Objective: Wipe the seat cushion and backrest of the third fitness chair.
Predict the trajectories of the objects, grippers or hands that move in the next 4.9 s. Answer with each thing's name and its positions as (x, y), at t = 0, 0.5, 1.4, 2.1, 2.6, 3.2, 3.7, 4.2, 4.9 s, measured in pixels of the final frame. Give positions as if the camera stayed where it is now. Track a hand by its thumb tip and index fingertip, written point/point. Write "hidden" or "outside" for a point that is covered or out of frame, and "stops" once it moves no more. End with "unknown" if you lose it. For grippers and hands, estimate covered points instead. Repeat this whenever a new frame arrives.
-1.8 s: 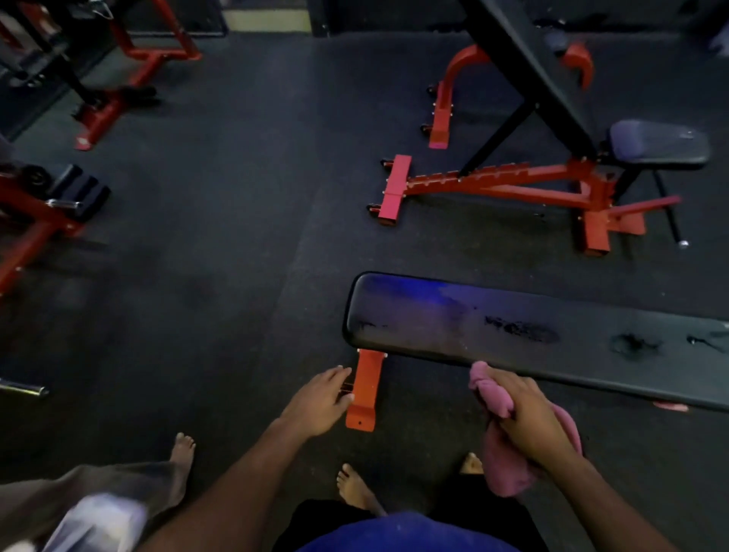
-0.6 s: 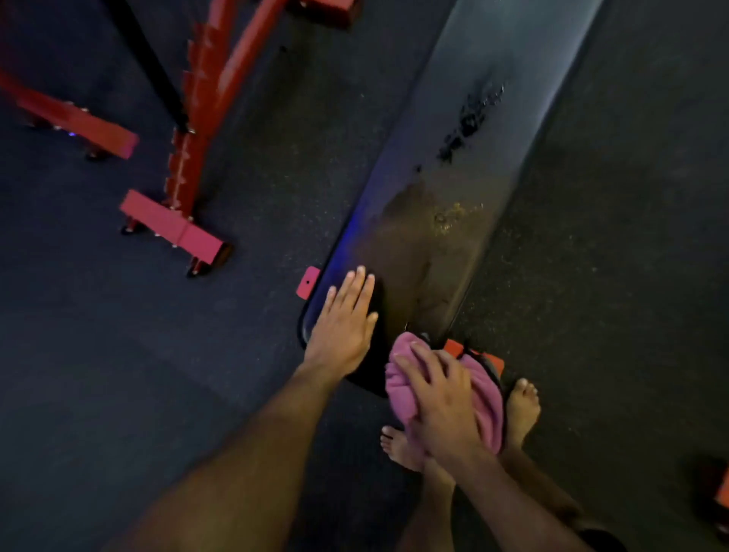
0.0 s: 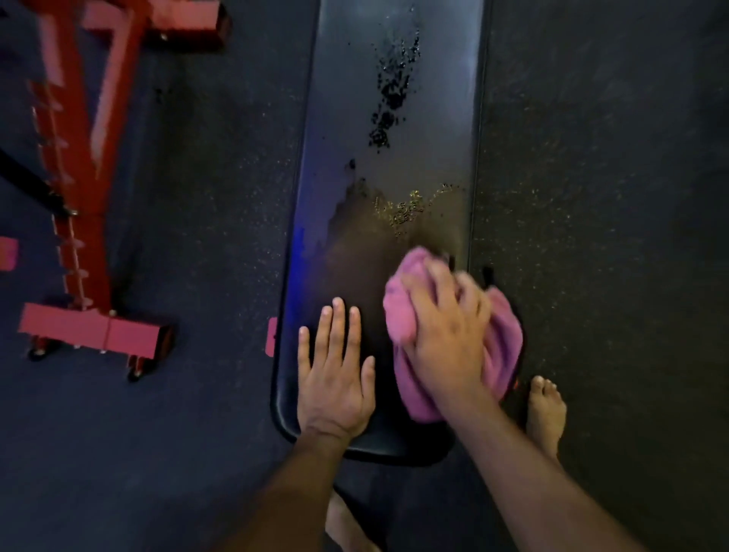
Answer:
pink cleaning cloth: (449, 337) (450, 328) (471, 343) (473, 273) (499, 232) (476, 116) (472, 123) (462, 165) (477, 163)
left hand: (365, 356)/(346, 309) (364, 353)/(347, 308) (388, 276)/(382, 226) (389, 275)/(382, 226) (410, 139)/(400, 94) (397, 143)/(397, 99) (396, 137)/(399, 96) (397, 134)/(400, 94) (401, 140)/(396, 97)
right hand: (408, 325)/(413, 276) (419, 323)/(426, 281) (472, 287)/(470, 285) (477, 224)/(489, 215) (463, 222)/(478, 172) (441, 101)/(451, 61) (433, 104)/(441, 63) (426, 149)/(426, 104) (473, 110)/(485, 97)

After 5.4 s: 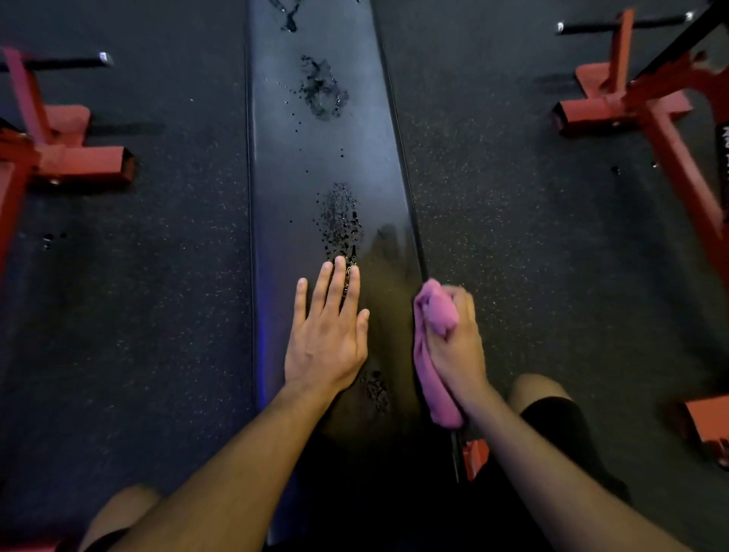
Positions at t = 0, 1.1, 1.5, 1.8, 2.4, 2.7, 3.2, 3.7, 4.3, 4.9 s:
pink cleaning cloth: (437, 347) (413, 355) (318, 286) (371, 319) (345, 307) (281, 254) (241, 311) (253, 344) (235, 324) (397, 252)
left hand: (361, 311)/(347, 269) (359, 507)/(382, 463) (361, 491)/(383, 438) (348, 446)/(370, 397) (346, 445)/(369, 395) (360, 443)/(375, 391) (370, 435)/(364, 376) (371, 434)/(366, 377) (367, 434)/(367, 378) (318, 232)/(305, 195)
right hand: (426, 309)/(433, 293) (369, 387)/(340, 357) (297, 315)/(261, 291) (326, 353)/(304, 333) (312, 348)/(285, 329) (243, 283)/(214, 286) (241, 364)/(246, 342) (238, 393)/(247, 364) (203, 373)/(201, 354) (356, 242)/(341, 199)

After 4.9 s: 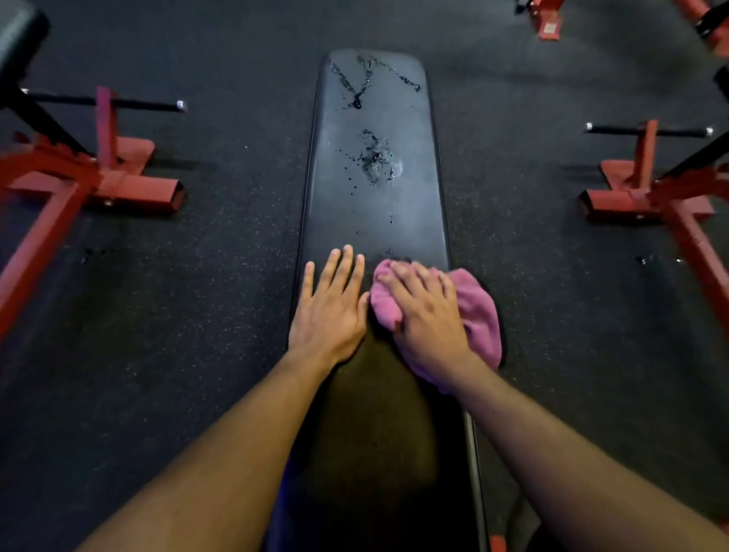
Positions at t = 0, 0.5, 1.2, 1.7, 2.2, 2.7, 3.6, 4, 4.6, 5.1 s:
pink cleaning cloth: (437, 321) (442, 330) (437, 267) (463, 309) (453, 221) (451, 215) (367, 261) (384, 217) (379, 229) (316, 177)
left hand: (364, 291)/(354, 253) (363, 292)/(356, 255) (364, 292)/(355, 255) (386, 233)/(374, 202) (380, 241)/(371, 207) (382, 239)/(372, 206) (393, 370)/(409, 328) (393, 364)/(409, 321) (392, 351)/(405, 302) (380, 344)/(385, 292)
right hand: (398, 306)/(388, 261) (400, 329)/(391, 285) (400, 265)/(391, 232) (451, 280)/(457, 257) (444, 195)/(443, 194) (443, 175)/(443, 178) (334, 282)/(312, 258) (350, 224)/(331, 202) (345, 240)/(328, 223) (282, 205)/(297, 200)

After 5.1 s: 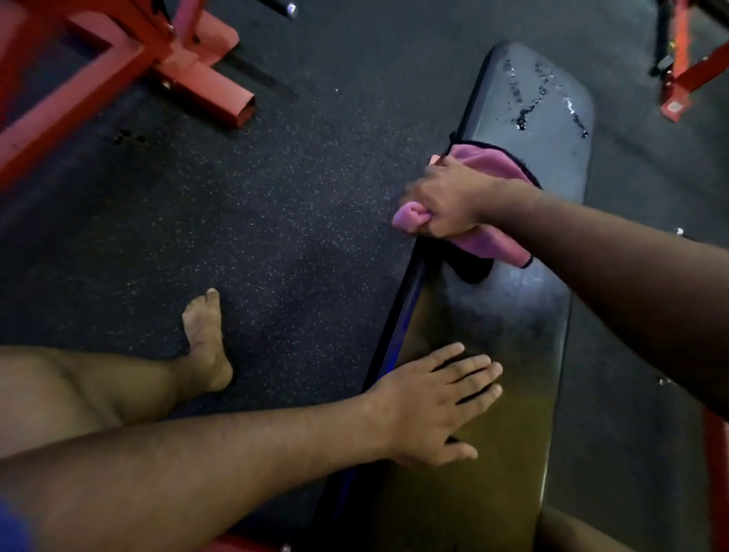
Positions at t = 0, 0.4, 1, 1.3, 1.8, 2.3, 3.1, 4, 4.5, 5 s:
pink cleaning cloth: (473, 205) (411, 281) (435, 237) (430, 233) (618, 294) (572, 225) (579, 199) (604, 310) (585, 206) (578, 252)
left hand: (475, 437)/(497, 375) (470, 435)/(491, 374) (474, 433)/(494, 370) (476, 433)/(498, 371) (497, 321)/(494, 280) (508, 245)/(506, 206) (505, 248)/(505, 208) (539, 195)/(528, 161) (532, 198)/(526, 163) (530, 200)/(526, 165)
right hand: (417, 218)/(431, 216) (372, 334)/(389, 307) (399, 266)/(418, 250) (380, 288)/(403, 271) (572, 282)/(578, 253) (535, 204)/(541, 182) (544, 193)/(552, 170) (602, 282)/(617, 263) (594, 170)/(595, 174) (585, 208)/(587, 210)

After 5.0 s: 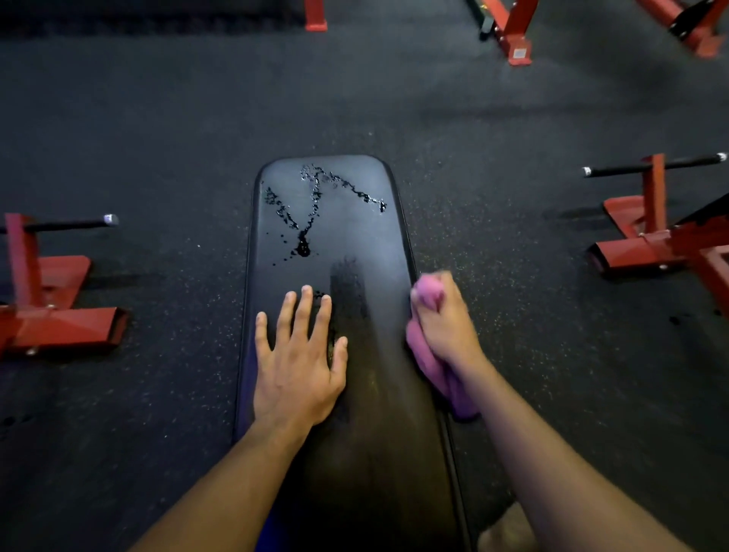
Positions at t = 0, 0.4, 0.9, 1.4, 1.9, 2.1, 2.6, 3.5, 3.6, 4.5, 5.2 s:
pink cleaning cloth: (435, 344) (435, 348) (421, 273) (287, 349) (271, 390) (276, 292) (267, 334) (230, 389) (233, 391) (240, 272) (439, 364)
left hand: (339, 338)/(323, 295) (338, 336)/(321, 294) (361, 445)/(360, 382) (361, 519)/(370, 443) (377, 549)/(396, 464) (379, 532)/(396, 447) (376, 491)/(391, 422) (379, 504)/(386, 424) (385, 514)/(394, 433) (369, 483)/(389, 429) (310, 350)/(309, 302)
right hand: (414, 293)/(419, 292) (408, 303)/(415, 290) (385, 255)/(376, 196) (263, 380)/(229, 361) (244, 416)/(209, 392) (244, 309)/(226, 291) (241, 364)/(208, 351) (218, 462)/(225, 428) (220, 459)/(228, 423) (210, 319)/(237, 292) (411, 348)/(422, 319)

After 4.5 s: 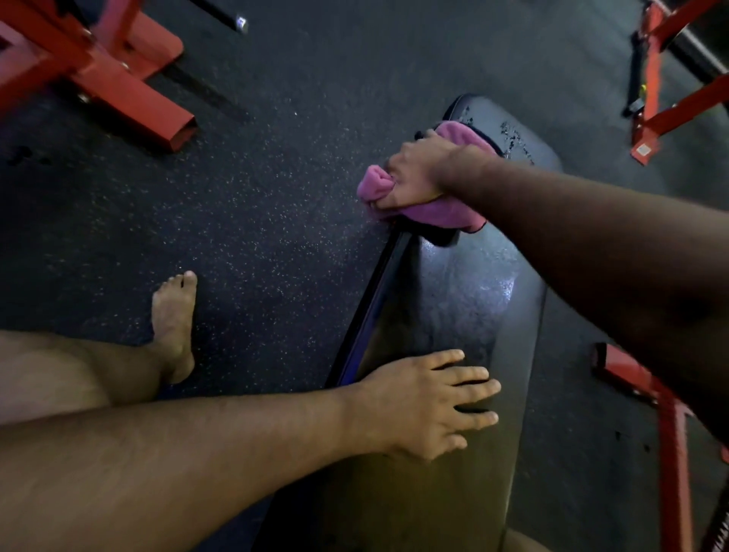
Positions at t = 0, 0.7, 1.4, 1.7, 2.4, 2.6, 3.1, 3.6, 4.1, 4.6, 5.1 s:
pink cleaning cloth: (433, 182) (596, 379) (546, 255) (553, 204) (558, 179) (558, 216) (560, 187) (594, 349) (562, 226) (552, 308) (560, 191)
left hand: (465, 434)/(496, 401) (479, 296)/(481, 252) (483, 239)/(485, 204) (484, 237)/(488, 202) (484, 237)/(488, 201) (483, 237)/(486, 203) (484, 238)/(489, 202) (498, 244)/(512, 206) (491, 251)/(511, 220) stops
right hand: (373, 204)/(408, 197) (579, 352)/(602, 334) (524, 224)/(528, 190) (530, 187)/(536, 158) (541, 159)/(544, 134) (530, 212)/(539, 177) (545, 164)/(547, 137) (599, 314)/(616, 293) (567, 197)/(569, 190) (547, 273)/(553, 264) (563, 167)/(569, 156)

